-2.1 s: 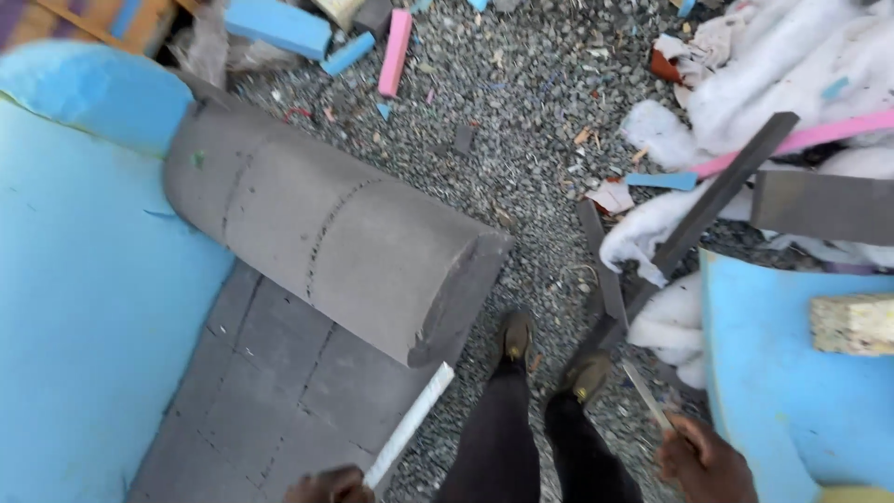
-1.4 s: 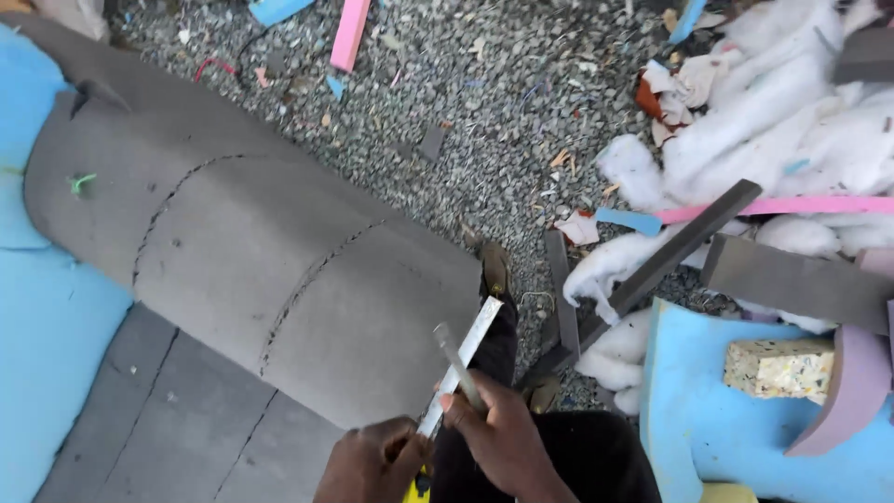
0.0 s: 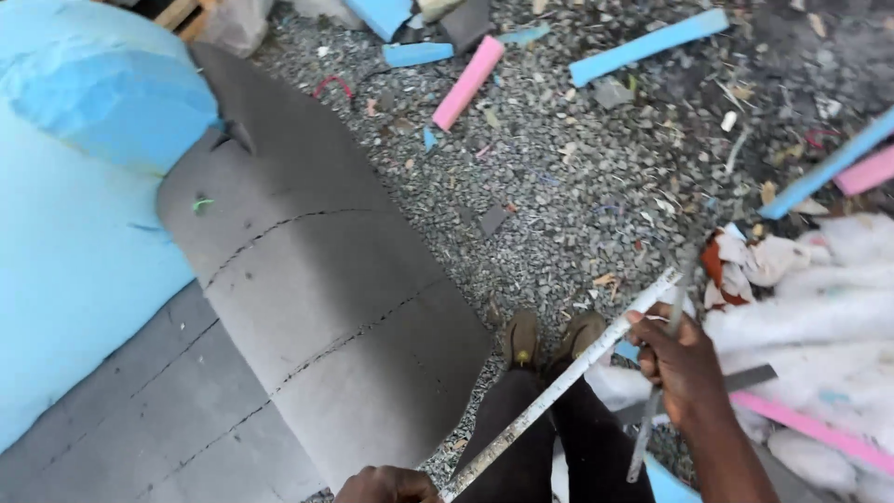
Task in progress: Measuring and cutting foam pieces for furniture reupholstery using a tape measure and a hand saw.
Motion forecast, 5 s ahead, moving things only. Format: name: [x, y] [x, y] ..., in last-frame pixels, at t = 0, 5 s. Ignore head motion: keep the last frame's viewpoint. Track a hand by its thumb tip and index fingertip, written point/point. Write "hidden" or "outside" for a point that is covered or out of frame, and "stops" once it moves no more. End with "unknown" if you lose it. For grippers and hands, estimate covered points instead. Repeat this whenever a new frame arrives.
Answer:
yellow tape measure: [559, 388] [325, 204]
thin metal saw blade: [662, 370] [353, 164]
right hand: [631, 317]/[647, 314] [346, 162]/[358, 168]

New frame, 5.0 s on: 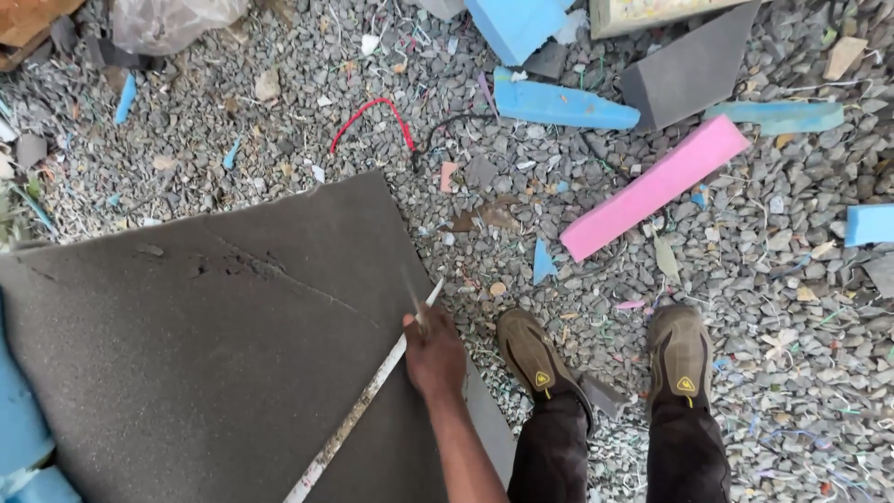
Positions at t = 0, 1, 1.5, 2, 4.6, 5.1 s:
yellow tape measure: [363, 401] [364, 393] [354, 408] [303, 477] [341, 415] [348, 424]
thin metal saw blade: [416, 303] [414, 290] [417, 292] [442, 359] [415, 288] [415, 287]
right hand: [406, 313]/[422, 302] [417, 294]/[426, 299] [417, 294]/[429, 298] [453, 378]/[446, 351] [416, 292]/[430, 296] [415, 296]/[422, 295]

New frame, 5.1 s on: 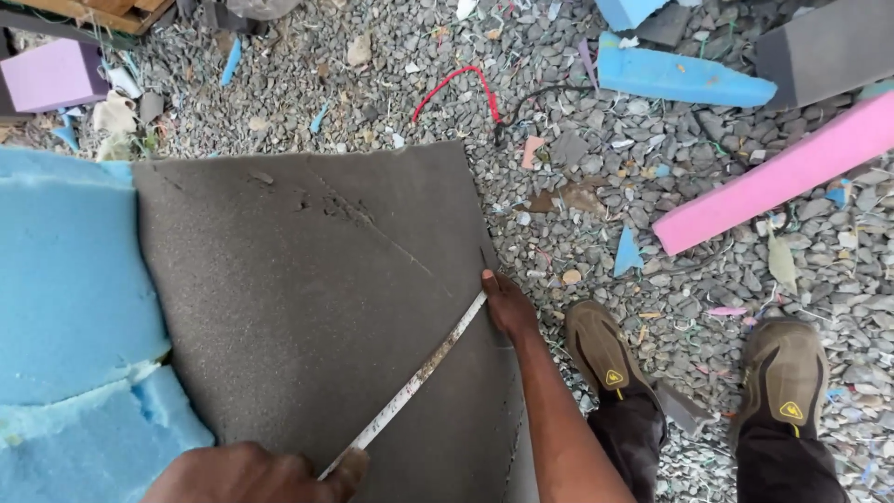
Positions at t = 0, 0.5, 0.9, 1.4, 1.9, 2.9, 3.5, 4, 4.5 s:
yellow tape measure: [408, 387] [418, 378] [398, 391] [398, 398] [395, 401] outside outside outside outside
thin metal saw blade: [485, 263] [488, 262] [472, 384] [410, 470] [411, 483] outside hidden outside outside
right hand: [486, 270]/[490, 273] [493, 263]/[496, 279] [484, 414]/[473, 415] outside/[422, 474] outside/[422, 489] outside unknown

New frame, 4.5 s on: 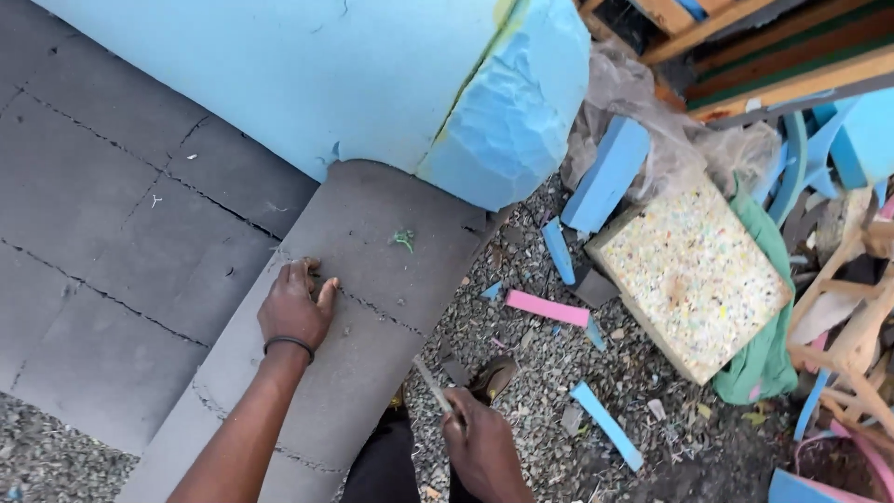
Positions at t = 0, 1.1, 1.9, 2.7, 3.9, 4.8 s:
yellow tape measure: [310, 279] outside outside outside outside outside
thin metal saw blade: [439, 394] outside outside outside outside outside
left hand: [333, 281]/[315, 269] outside/[460, 499] outside outside outside outside
right hand: [450, 417]/[439, 400] outside outside outside outside unknown

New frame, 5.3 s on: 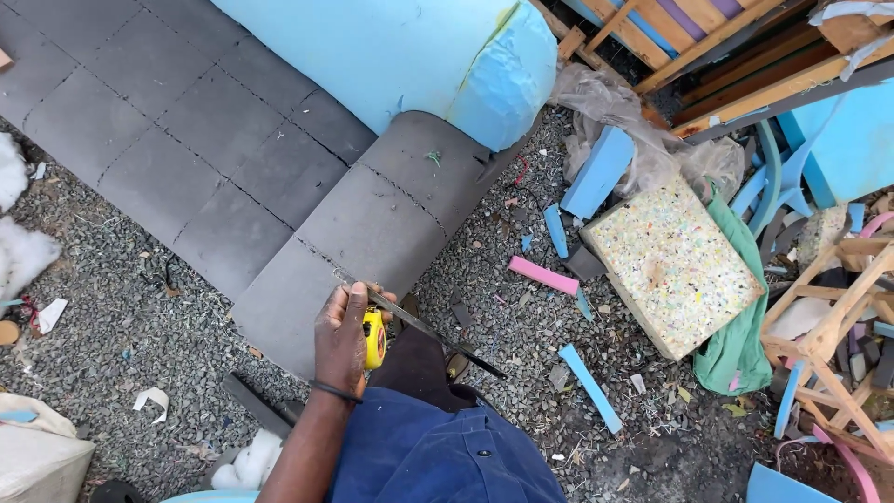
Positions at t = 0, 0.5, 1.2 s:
yellow tape measure: [373, 338] [374, 335] [375, 318]
thin metal saw blade: [419, 326] [420, 323] [418, 304]

